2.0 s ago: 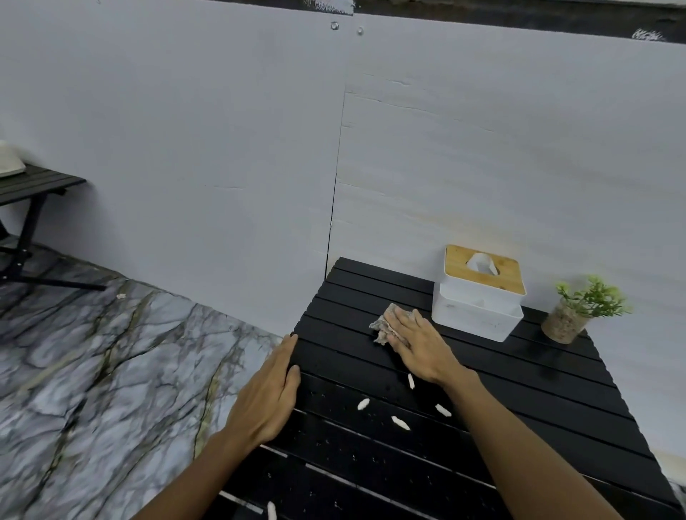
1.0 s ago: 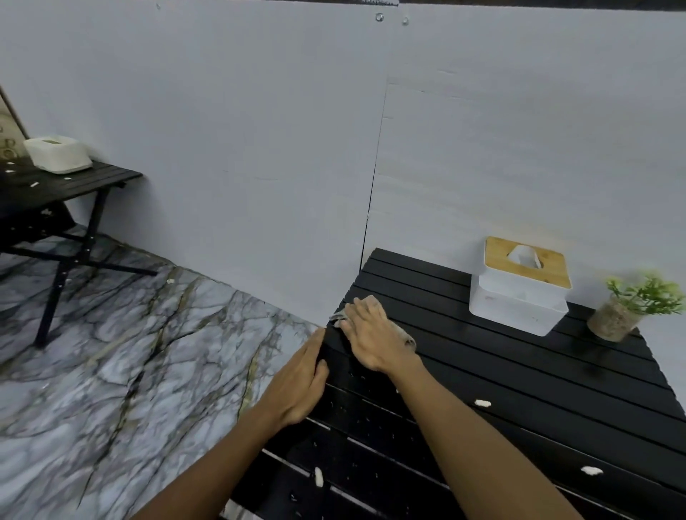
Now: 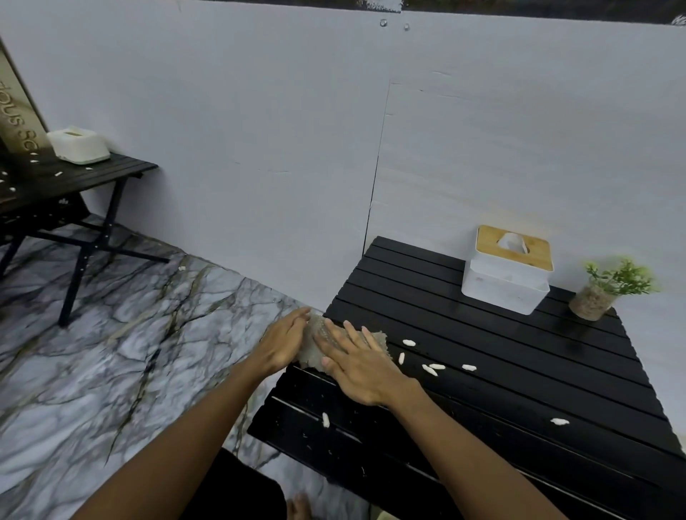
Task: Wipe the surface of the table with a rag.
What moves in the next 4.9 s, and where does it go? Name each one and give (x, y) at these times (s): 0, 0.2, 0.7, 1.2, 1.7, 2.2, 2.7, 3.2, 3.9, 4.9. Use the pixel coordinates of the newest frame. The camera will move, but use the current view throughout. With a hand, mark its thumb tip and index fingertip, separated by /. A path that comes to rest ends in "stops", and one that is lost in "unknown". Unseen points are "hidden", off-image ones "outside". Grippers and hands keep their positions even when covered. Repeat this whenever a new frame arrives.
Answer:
gray rag: (319, 345) (312, 360) (318, 366) (289, 387) (280, 411) (340, 442) (320, 429) (360, 383) (418, 364) (417, 377)
left hand: (301, 318)/(312, 310) (304, 319)/(312, 317) (302, 319)/(308, 325) (300, 338)/(308, 331) (310, 342)/(320, 344) (309, 347)/(316, 342) (308, 345)/(317, 341) (319, 359)/(323, 336) (331, 353)/(334, 332) (350, 366)/(350, 343)
right hand: (324, 362)/(316, 335) (325, 368)/(311, 346) (307, 397)/(300, 378) (283, 397)/(298, 360) (284, 420)/(281, 381) (350, 437)/(339, 421) (328, 432)/(323, 407) (365, 373)/(362, 362) (428, 349)/(419, 364) (433, 381)/(420, 376)

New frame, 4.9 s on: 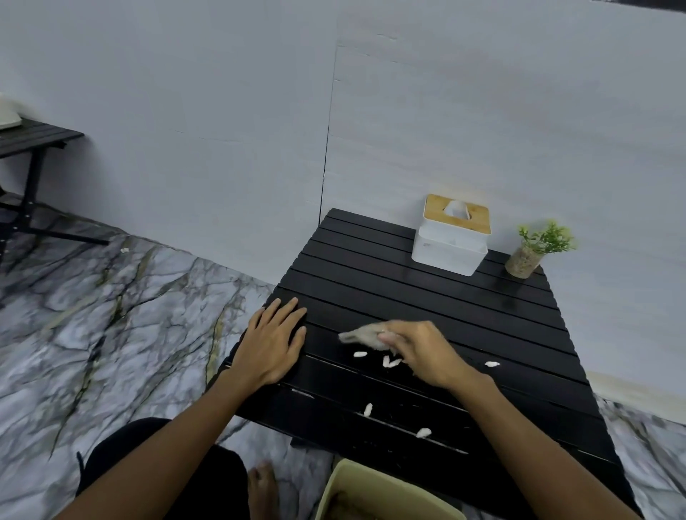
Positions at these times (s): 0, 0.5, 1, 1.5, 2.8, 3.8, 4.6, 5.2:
gray rag: (367, 336) (416, 309) (487, 345) (497, 340) (379, 357) (364, 324) (376, 407) (409, 380)
bunch of small white scraps: (390, 365) (390, 365) (390, 365) (390, 365) (384, 382) (393, 410) (401, 437) (406, 439)
right hand: (381, 338)/(370, 335) (420, 320)/(419, 309) (497, 322)/(485, 332) (499, 353)/(503, 334) (390, 374)/(375, 358) (359, 352)/(356, 325) (392, 412)/(371, 401) (425, 405)/(412, 377)

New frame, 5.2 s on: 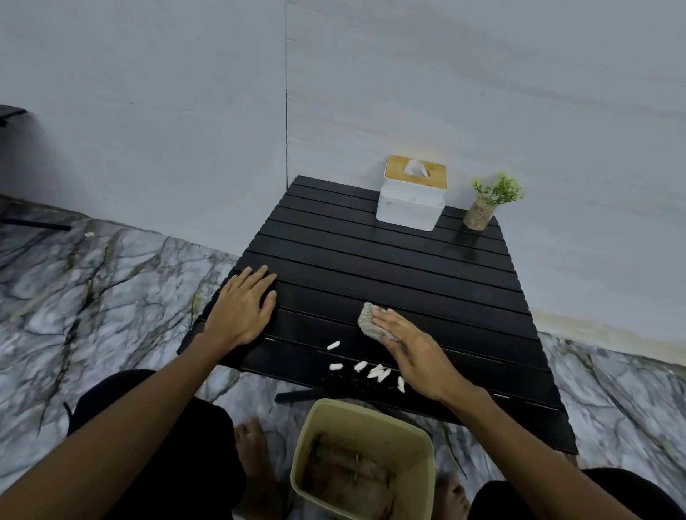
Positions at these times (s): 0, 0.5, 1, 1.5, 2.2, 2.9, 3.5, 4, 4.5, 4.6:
gray rag: (372, 321) (433, 350) (428, 340) (470, 321) (354, 368) (364, 297) (323, 387) (408, 313) (346, 385) (381, 367)
bunch of small white scraps: (372, 371) (372, 371) (372, 371) (372, 371) (369, 391) hidden hidden hidden hidden hidden
left hand: (272, 296)/(271, 279) (272, 306)/(271, 287) stops
right hand: (386, 340)/(374, 318) (438, 340)/(424, 325) (432, 365)/(434, 340) (459, 339)/(471, 318) (379, 387)/(357, 368) (371, 318)/(362, 297) (351, 394)/(326, 384) (397, 336)/(402, 314) (374, 399)/(349, 380) (394, 376)/(373, 357)

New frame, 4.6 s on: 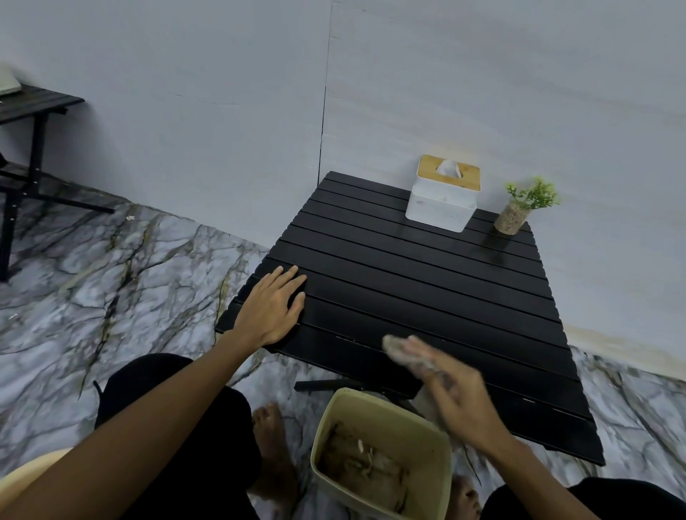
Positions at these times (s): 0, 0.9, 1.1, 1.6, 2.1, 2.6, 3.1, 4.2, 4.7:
gray rag: (407, 359) (355, 288) (419, 270) (385, 281) (345, 293) (297, 307) (422, 322) (545, 364) (575, 396)
left hand: (302, 296)/(302, 279) (282, 280)/(280, 263) (282, 280)/(281, 260) (256, 266)/(260, 243) (238, 249)/(254, 247) (268, 282)/(271, 272) (303, 297)/(303, 278) (362, 325)/(360, 302) (364, 318)/(363, 294)
right hand: (420, 370)/(400, 349) (374, 306)/(357, 283) (422, 277)/(424, 277) (287, 250)/(290, 239) (238, 313)/(229, 288) (305, 330)/(297, 307) (418, 339)/(425, 324) (515, 377)/(534, 352) (497, 353)/(505, 339)

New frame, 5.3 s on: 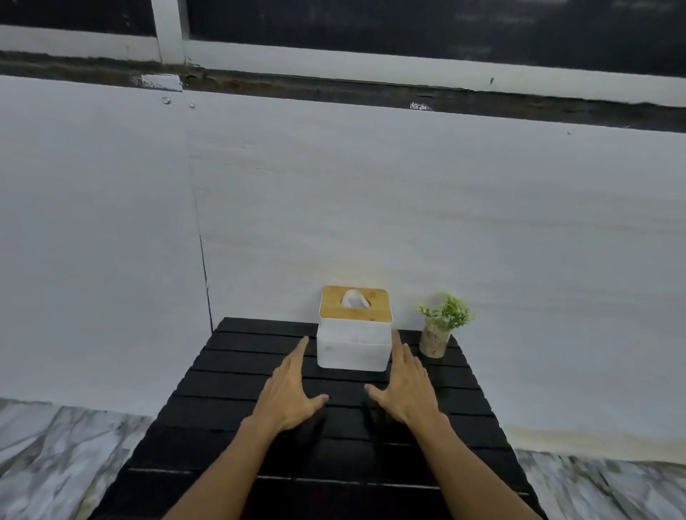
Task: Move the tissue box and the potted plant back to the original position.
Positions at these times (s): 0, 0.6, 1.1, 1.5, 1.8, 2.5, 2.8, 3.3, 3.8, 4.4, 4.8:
white tissue box with wooden lid: (355, 327) (354, 324) (323, 308) (284, 321) (292, 326) (309, 323) stops
left hand: (331, 401)/(304, 338) (345, 363)/(324, 306) (314, 358)/(291, 293) (273, 365)/(252, 304) (280, 365)/(265, 305) (296, 360)/(278, 301) (298, 360)/(279, 301) (302, 390)/(291, 362) (318, 399)/(309, 373) stops
right hand: (363, 390)/(398, 331) (357, 366)/(383, 309) (319, 355)/(357, 299) (282, 368)/(313, 309) (293, 370)/(320, 315) (308, 364)/(335, 312) (309, 363)/(336, 310) (331, 380)/(364, 332) (399, 383)/(412, 367) (419, 346)/(445, 321) (418, 341)/(440, 323)

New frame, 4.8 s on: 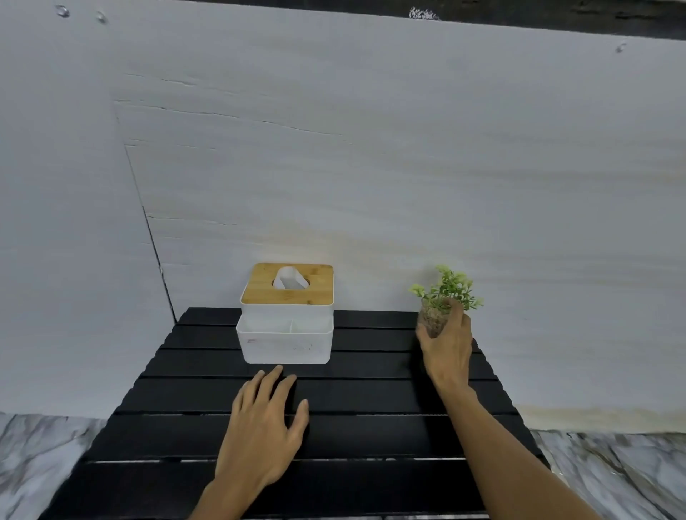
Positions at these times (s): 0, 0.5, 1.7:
small potted plant: (442, 306) (393, 310) (369, 308)
right hand: (422, 325)/(447, 303) (375, 336)/(396, 306) (353, 339)/(375, 300)

